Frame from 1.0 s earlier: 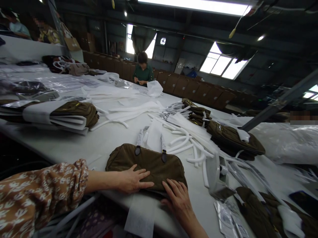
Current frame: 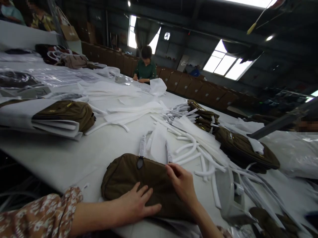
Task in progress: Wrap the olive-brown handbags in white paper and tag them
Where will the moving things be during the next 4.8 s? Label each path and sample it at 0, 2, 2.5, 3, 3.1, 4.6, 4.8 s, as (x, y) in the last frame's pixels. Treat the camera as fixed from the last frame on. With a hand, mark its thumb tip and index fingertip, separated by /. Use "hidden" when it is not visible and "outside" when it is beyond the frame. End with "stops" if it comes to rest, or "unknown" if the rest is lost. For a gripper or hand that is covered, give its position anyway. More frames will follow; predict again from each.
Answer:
white paper strip: (158, 147) (161, 148) (163, 149) (168, 152) (166, 175) (167, 159) (167, 159)
right hand: (167, 170)/(166, 169) (164, 131)/(164, 133) unknown

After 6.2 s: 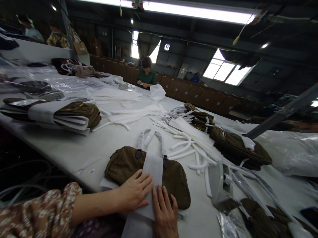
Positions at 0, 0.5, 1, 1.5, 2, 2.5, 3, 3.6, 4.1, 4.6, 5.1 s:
white paper strip: (153, 175) (150, 167) (152, 166) (151, 177) (151, 178) (151, 176) (152, 172) (152, 170) (152, 170) (153, 169) (153, 175)
left hand: (146, 199)/(154, 184) (144, 199)/(151, 183) (144, 197)/(151, 182) (143, 194)/(152, 184) (143, 194)/(151, 186) (142, 203)/(147, 188) (144, 179)/(142, 180) (151, 219)/(157, 185) (143, 219)/(158, 192) (146, 216)/(159, 188) (147, 211)/(160, 193)
right hand: (159, 208)/(155, 191) (151, 167)/(149, 161) (149, 187)/(153, 171) outside/(148, 226) (156, 212)/(150, 208) (158, 197)/(152, 193) (155, 187)/(157, 174) (151, 195)/(152, 180) (160, 175)/(160, 173) (162, 173)/(159, 174) (203, 190)/(202, 182)

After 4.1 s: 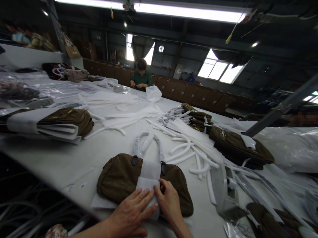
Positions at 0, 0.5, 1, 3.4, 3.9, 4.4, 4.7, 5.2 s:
white paper strip: (149, 180) (149, 179) (149, 184) (151, 175) (150, 184) (148, 188) (150, 193) (152, 196)
left hand: (141, 236)/(157, 204) (145, 232)/(157, 199) (145, 226)/(158, 205) (150, 209)/(150, 198) (146, 197)/(152, 188) (142, 166)/(143, 164) (145, 169)/(148, 172) (153, 208)/(152, 203)
right hand: (158, 183)/(158, 181) (160, 181)/(158, 182) (206, 200)/(204, 190) unknown

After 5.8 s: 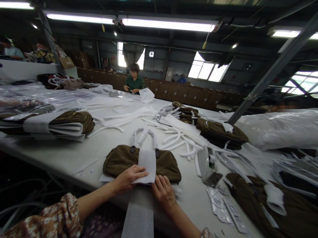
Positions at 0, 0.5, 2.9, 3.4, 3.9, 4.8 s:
white paper strip: (147, 167) (145, 172) (148, 132) (150, 139) (149, 131) (140, 181)
left hand: (141, 181)/(149, 174) (137, 195)/(150, 189) unknown
right hand: (154, 185)/(150, 179) (155, 181)/(151, 176) (142, 151)/(140, 144) (153, 130)/(156, 128) (154, 127)/(154, 130) (144, 203)/(143, 181)

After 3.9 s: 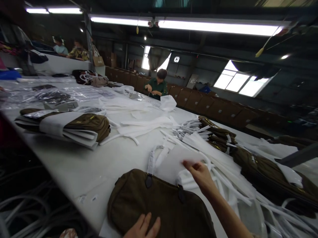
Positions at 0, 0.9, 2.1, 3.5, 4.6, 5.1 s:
white paper strip: (175, 164) outside (158, 235) (161, 230) (163, 222) (163, 225)
left hand: outside/(163, 229) (139, 236)/(140, 230) outside outside outside outside
right hand: (183, 162)/(182, 163) outside outside outside outside outside

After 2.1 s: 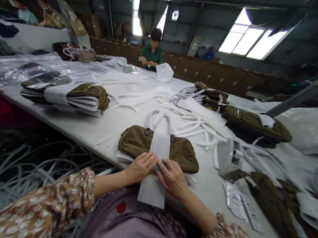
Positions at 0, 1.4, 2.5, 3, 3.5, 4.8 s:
white paper strip: (158, 155) (160, 153) (161, 150) (162, 153) stops
left hand: (155, 169)/(159, 159) (154, 167)/(161, 163) (162, 181)/(165, 160) (167, 182)/(166, 164) (162, 177)/(166, 165) (165, 180)/(167, 162)
right hand: (161, 169)/(158, 161) (170, 175)/(162, 172) (172, 171)/(172, 159) (261, 168)/(253, 172) unknown

